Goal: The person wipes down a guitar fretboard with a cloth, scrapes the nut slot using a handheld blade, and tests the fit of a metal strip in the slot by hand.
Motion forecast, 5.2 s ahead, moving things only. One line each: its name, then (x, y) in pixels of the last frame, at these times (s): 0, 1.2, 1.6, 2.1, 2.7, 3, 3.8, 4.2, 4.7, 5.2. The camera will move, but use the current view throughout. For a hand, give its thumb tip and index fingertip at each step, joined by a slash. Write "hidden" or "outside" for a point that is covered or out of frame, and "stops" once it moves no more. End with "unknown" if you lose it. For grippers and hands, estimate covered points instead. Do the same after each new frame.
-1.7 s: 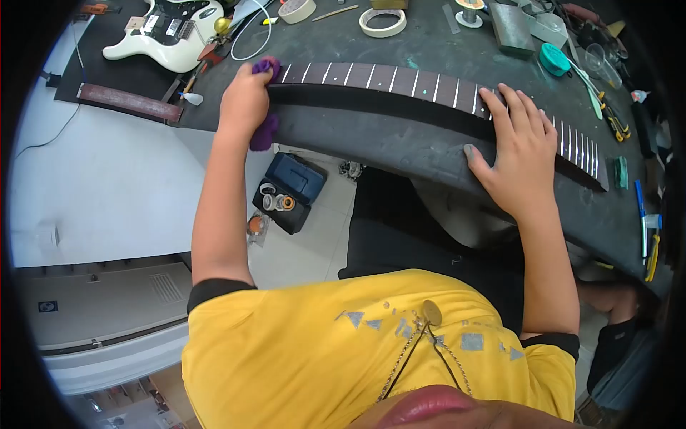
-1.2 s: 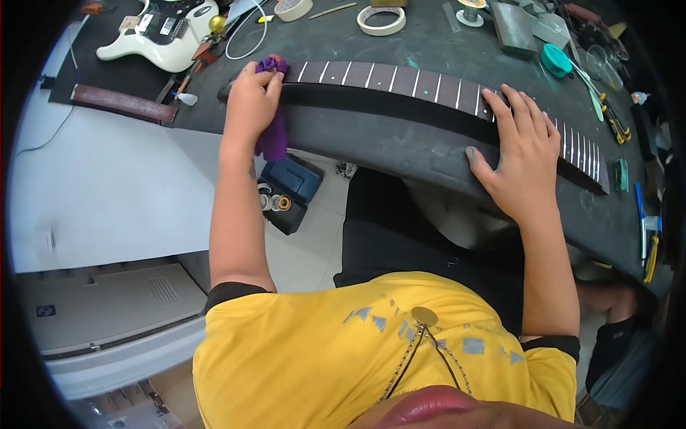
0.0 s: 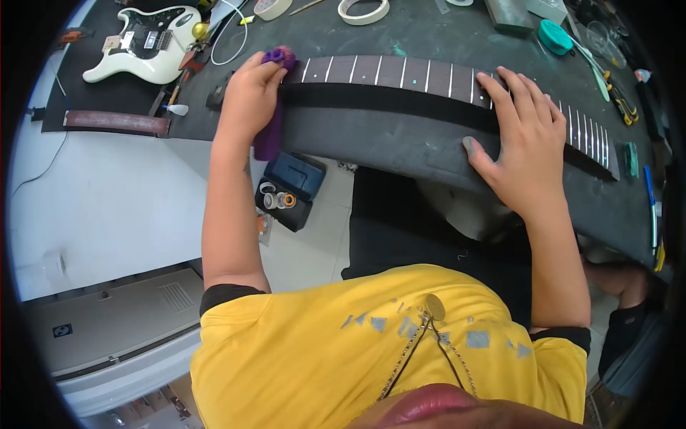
purple cloth: (273, 107) (317, 54) (327, 76) (333, 57) (357, 66) (369, 72) (415, 48) (429, 76) (461, 74) (607, 217)
left hand: (280, 74)/(281, 67) (324, 63)/(318, 63) (332, 87)/(326, 88) (334, 65)/(330, 65) (367, 73)/(358, 76) (375, 86)/(363, 89) (422, 64)/(410, 72) (434, 90)/(416, 90) (470, 94)/(451, 95) (465, 303)/(508, 274)
right hand: (484, 139)/(486, 77) (481, 137)/(492, 82) (481, 136)/(494, 81) (481, 137)/(493, 81) (482, 135)/(496, 82) (483, 135)/(496, 83) (485, 131)/(517, 73) (492, 131)/(530, 72) (521, 137)/(562, 83) (617, 213)/(626, 187)

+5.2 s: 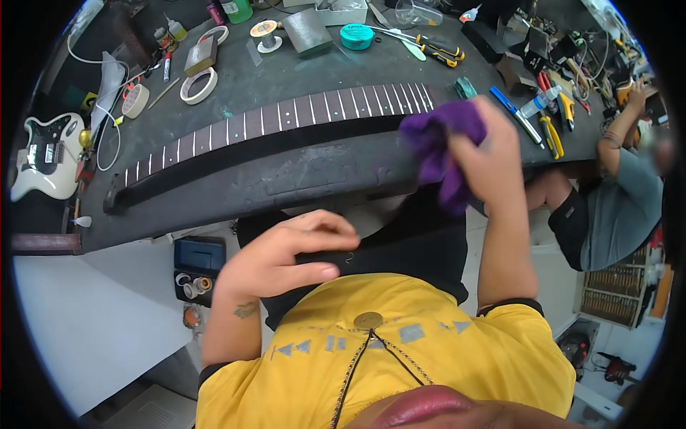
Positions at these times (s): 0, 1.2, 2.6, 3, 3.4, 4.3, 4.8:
purple cloth: (442, 148) (409, 108) (417, 97) (401, 81) (420, 77) (239, 114) (275, 100)
left hand: (336, 282)/(359, 242) (144, 175)/(135, 161) (147, 175)/(134, 161) (148, 176)/(135, 161) (148, 174)/(135, 159) (152, 172)/(131, 162) (150, 183)/(126, 159)
right hand: (449, 139)/(449, 113) (415, 109)/(404, 94) (415, 98)/(415, 88) (402, 92)/(402, 82) (422, 81)/(418, 70) (261, 122)/(238, 117) (277, 123)/(262, 106)

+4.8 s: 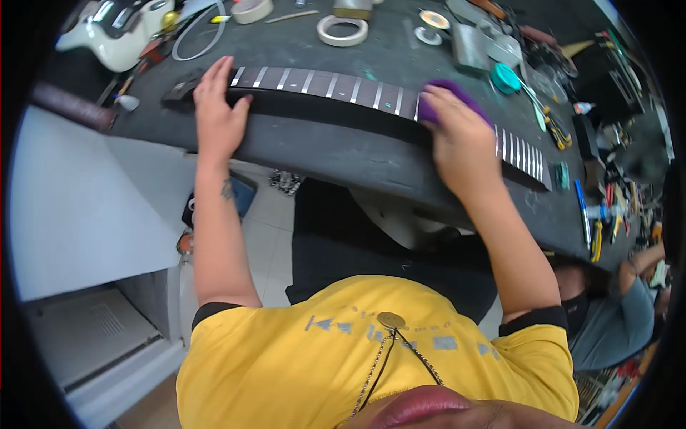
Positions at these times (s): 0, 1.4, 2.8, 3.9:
purple cloth: (445, 99) (539, 168) (496, 122) (450, 108)
right hand: (434, 120)/(430, 96) (523, 179)/(531, 162) (487, 141)/(494, 123) (423, 129)/(436, 107)

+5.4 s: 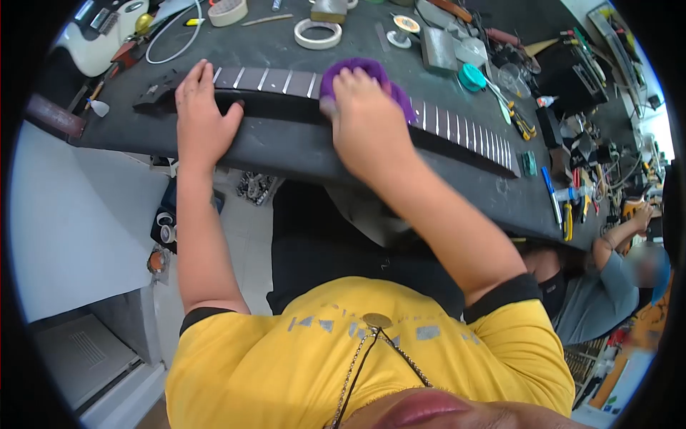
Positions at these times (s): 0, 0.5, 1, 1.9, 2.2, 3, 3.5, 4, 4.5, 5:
purple cloth: (359, 79) (323, 70) (270, 73) (189, 82) (221, 78) (486, 143) (474, 195) (446, 200) (440, 197) (452, 199)
left hand: (231, 100)/(209, 63) (232, 102)/(209, 67) (219, 105)/(201, 62) (179, 108)/(165, 72) (182, 105)/(168, 72) (184, 98)/(166, 69) (479, 193)/(478, 155) (473, 203)/(477, 190) (472, 175)/(473, 163) (480, 167)/(473, 161)
right hand: (329, 104)/(337, 83) (296, 94)/(302, 73) (263, 83)/(274, 73) (189, 94)/(197, 76) (221, 97)/(233, 73) (490, 164)/(489, 127) (500, 204)/(508, 184) (475, 181)/(515, 153) (477, 179)/(522, 153) (479, 176)/(525, 154)

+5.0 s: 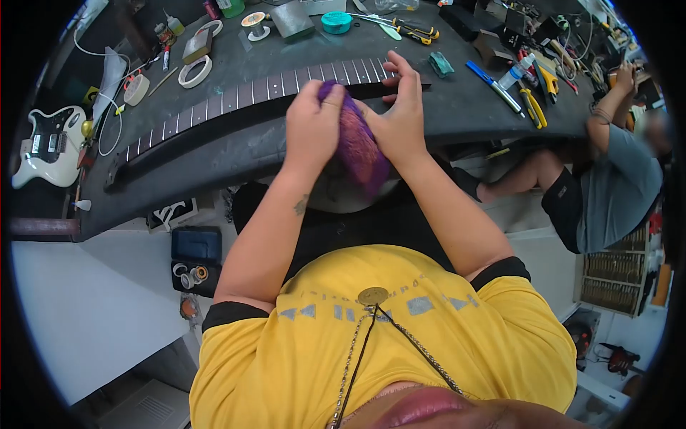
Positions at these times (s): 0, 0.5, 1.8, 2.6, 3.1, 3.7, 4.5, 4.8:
purple cloth: (356, 139) (358, 140) (201, 37) (240, 46) stops
dark guitar neck: (234, 101) (234, 101) (234, 101) (218, 109) (171, 149) outside (260, 112) (253, 115)
left hand: (348, 95)/(343, 94) (353, 89)/(339, 85) (138, 41)/(144, 42) (172, 141)/(192, 130) (80, 154)/(91, 143) (125, 63)/outside (225, 130)/(252, 98) (228, 129)/(251, 105)
right hand: (354, 104)/(390, 54) (357, 105)/(399, 55) (354, 136)/(379, 54) (373, 95)/(363, 50) (366, 162)/(372, 123) (361, 236)/(363, 209) unknown

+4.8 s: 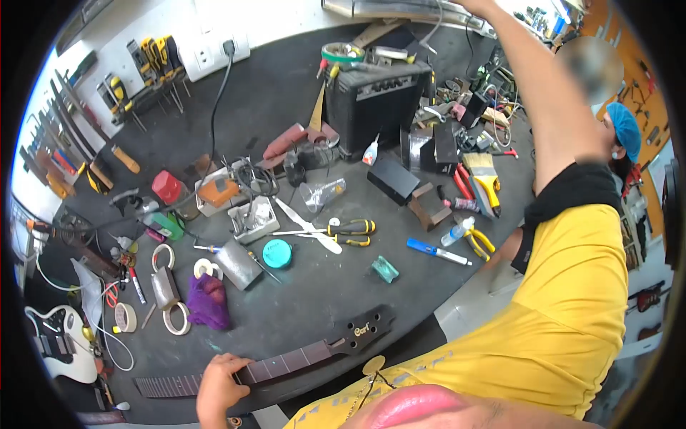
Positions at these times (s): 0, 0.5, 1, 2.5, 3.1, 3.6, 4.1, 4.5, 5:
small white guitar nut: hidden hidden hidden (416, 295) (416, 295) (415, 290) (417, 295) (427, 283) (427, 276)
left hand: (245, 391)/(250, 367) (249, 385)/(250, 365) (246, 389)/(251, 367) (248, 373)/(242, 356) (246, 371)/(241, 355) (243, 371)/(240, 352) (242, 370)/(238, 352) (251, 376)/(241, 361) (251, 376)/(241, 361)
right hand: (448, 0)/(460, 2) (441, 11)/(444, 14) (446, 12)/(450, 14) (422, 318)/(418, 296) (431, 300)/(431, 290) (426, 299)/(427, 292) (425, 302)/(427, 286) (427, 293)/(433, 286) (426, 283)/(429, 277)

